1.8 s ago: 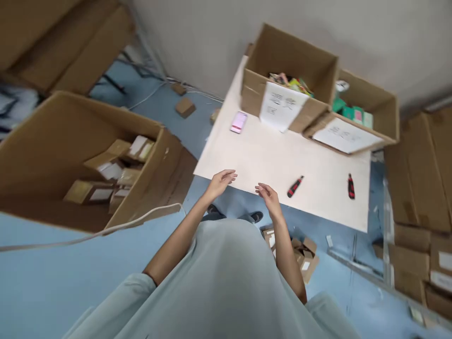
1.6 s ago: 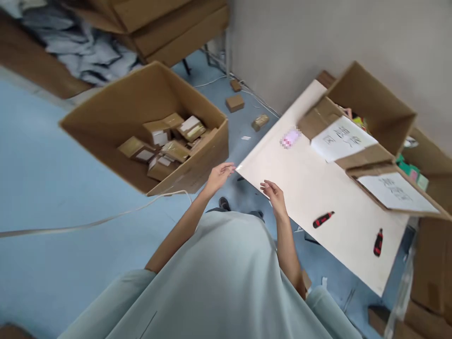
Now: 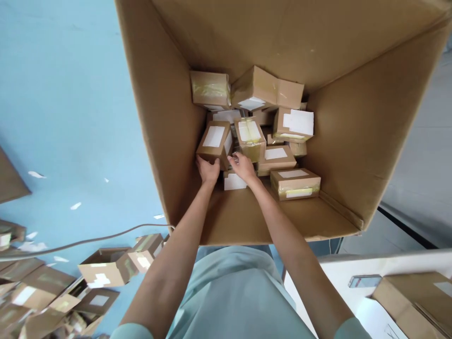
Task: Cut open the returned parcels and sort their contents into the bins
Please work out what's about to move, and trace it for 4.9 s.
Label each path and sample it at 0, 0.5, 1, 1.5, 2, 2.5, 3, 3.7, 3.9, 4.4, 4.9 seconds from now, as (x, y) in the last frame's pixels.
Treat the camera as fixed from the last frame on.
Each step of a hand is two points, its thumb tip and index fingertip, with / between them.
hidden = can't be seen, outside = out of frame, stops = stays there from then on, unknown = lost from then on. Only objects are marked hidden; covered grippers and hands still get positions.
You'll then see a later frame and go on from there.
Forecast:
cardboard parcel with wide white label: (215, 143) (219, 148) (291, 207) outside (328, 331) (318, 327) stops
cardboard parcel with narrow white label: (276, 158) (276, 158) (276, 158) (276, 158) (276, 158) (276, 158) (276, 158) (275, 158) (272, 157) (271, 153) (324, 196)
left hand: (218, 157)/(201, 148) (213, 162)/(207, 152) (261, 334)/(260, 240) outside outside (333, 321)/(335, 314) (276, 208)/(277, 204) (263, 169)/(262, 168) (264, 170)/(261, 169) (262, 173)/(260, 170) (285, 222)/(280, 217)
right hand: (227, 156)/(229, 154) (224, 156)/(231, 149) (324, 326)/(332, 249) outside outside outside (324, 242)/(320, 228) (295, 162)/(293, 163) (286, 161)/(286, 162) (292, 146)/(289, 148) (419, 241)/(403, 207)

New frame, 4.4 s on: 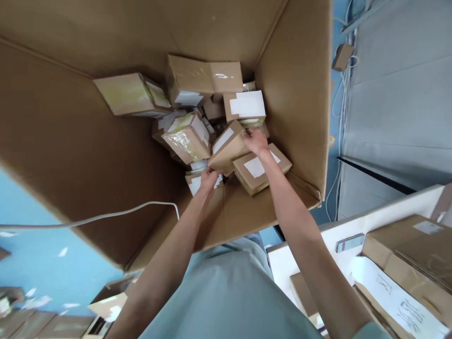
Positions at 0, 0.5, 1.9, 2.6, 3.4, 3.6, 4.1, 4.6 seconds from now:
cardboard parcel with narrow white label: (229, 146) (252, 194) (329, 310) stops
long taped cardboard parcel: (189, 81) (189, 81) (189, 81) (189, 81) (191, 80) (192, 88) (167, 122) (355, 292)
left hand: (222, 169)/(220, 166) (212, 227)/(210, 222) (311, 288)/(308, 275) (162, 189)/(168, 184) (187, 87)/(172, 86) (182, 95)/(169, 82) (159, 130)/(156, 137) outside/(376, 317)
right hand: (243, 133)/(243, 136) (322, 218)/(314, 180) (327, 286)/(325, 263) (236, 205)/(235, 188) (214, 110)/(217, 104) (202, 94)/(207, 88) (195, 143)/(197, 114) outside

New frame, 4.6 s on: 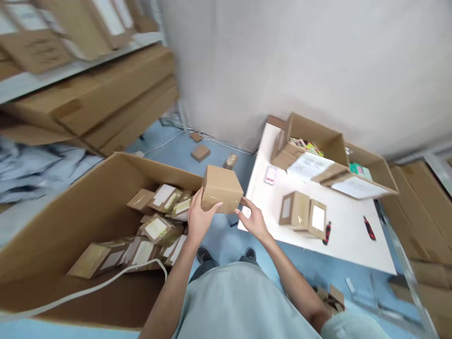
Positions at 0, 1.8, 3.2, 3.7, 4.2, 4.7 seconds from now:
cardboard parcel with wide white label: (317, 218) hidden (350, 198) stops
cardboard parcel with narrow white label: (295, 210) (330, 195) stops
long taped cardboard parcel: (222, 189) (312, 189) (306, 200) (296, 210) (301, 214) (300, 214)
left hand: (220, 202)/(207, 188) (314, 197)/(307, 193) (299, 207)/(287, 204) (292, 220)/(280, 206) (293, 218)/(286, 208) (294, 221)/(284, 213)

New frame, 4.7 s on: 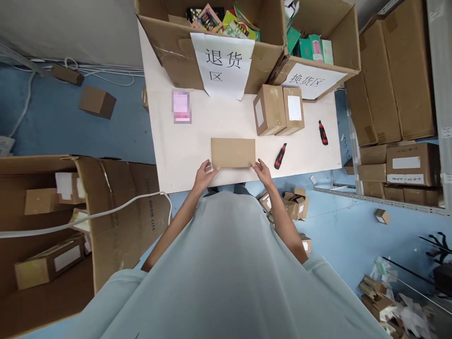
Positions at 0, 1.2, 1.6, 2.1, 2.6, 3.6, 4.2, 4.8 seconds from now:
cardboard parcel with wide white label: (293, 110) (293, 110) (293, 110) (293, 110) (293, 110) (293, 110) (293, 110) (281, 108)
cardboard parcel with narrow white label: (270, 110) (270, 110) (270, 110) (270, 110) (270, 110) (270, 110) (270, 110) (258, 110)
long taped cardboard parcel: (233, 153) (245, 156) (252, 153) (262, 152) (244, 154) (245, 155) (235, 157) (235, 157)
left hand: (220, 168)/(211, 160) (228, 164)/(219, 160) (242, 163)/(229, 156) (255, 164)/(249, 157) (218, 163)/(217, 164) (228, 158)/(220, 161) (249, 121)/(242, 113) (252, 122)/(252, 116)
right hand: (251, 163)/(256, 158) (265, 153)/(261, 151) (272, 153)/(269, 154) (283, 150)/(277, 153) (258, 161)/(252, 153) (265, 153)/(262, 158) (287, 123)/(295, 117) (279, 123)/(288, 115)

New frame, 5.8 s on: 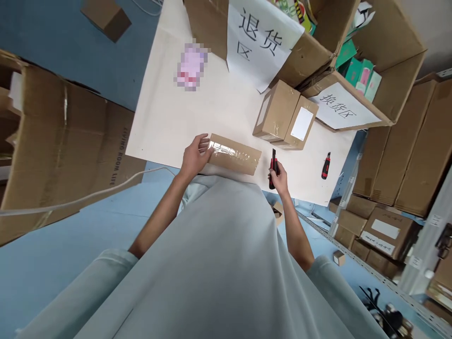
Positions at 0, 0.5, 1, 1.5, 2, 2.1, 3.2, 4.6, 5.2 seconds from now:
long taped cardboard parcel: (234, 154) (235, 156) (235, 155) (234, 156) (235, 157) (235, 157) (229, 154) (257, 162) (255, 161)
red and black utility knife: (273, 169) (224, 157) (216, 152) (217, 150) (239, 159) (244, 160) (267, 173) (253, 185) (241, 176)
left hand: (213, 149)/(209, 136) (216, 154)/(218, 146) (215, 156)/(218, 146) (215, 155)/(219, 146) (215, 156)/(220, 147) (215, 156)/(219, 146) (208, 152)/(202, 141) (250, 157)/(243, 149) (247, 156)/(243, 149)
right hand: (271, 168)/(271, 160) (232, 163)/(228, 154) (227, 159)/(224, 150) (238, 161)/(227, 150) (260, 169)/(247, 159) (265, 170)/(252, 161) (260, 169)/(257, 166) (250, 184)/(249, 167) (245, 182)/(248, 164)

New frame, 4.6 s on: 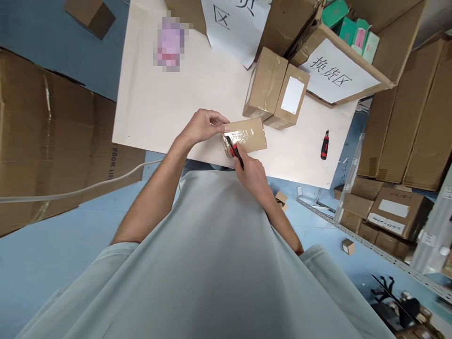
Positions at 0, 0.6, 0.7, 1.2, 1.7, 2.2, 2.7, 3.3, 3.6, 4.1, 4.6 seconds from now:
red and black utility knife: (234, 152) (228, 146) (225, 145) (226, 148) (230, 154) (237, 162) (270, 150) (264, 151) (263, 149) (263, 155) (263, 151)
left hand: (235, 130)/(229, 124) (232, 129)/(229, 124) (231, 129)/(228, 125) (228, 130)/(229, 126) (230, 131)/(229, 127) (233, 131)/(227, 127) (232, 129)/(232, 121) (259, 149)/(263, 138) stops
right hand: (237, 159)/(236, 142) (231, 156)/(234, 138) (231, 158)/(232, 138) (230, 165)/(229, 140) (235, 169)/(233, 149) (245, 175)/(242, 156) (270, 154)/(270, 147) (265, 157)/(264, 149) (262, 157)/(266, 147) (264, 166)/(269, 153) (262, 162)/(270, 146)

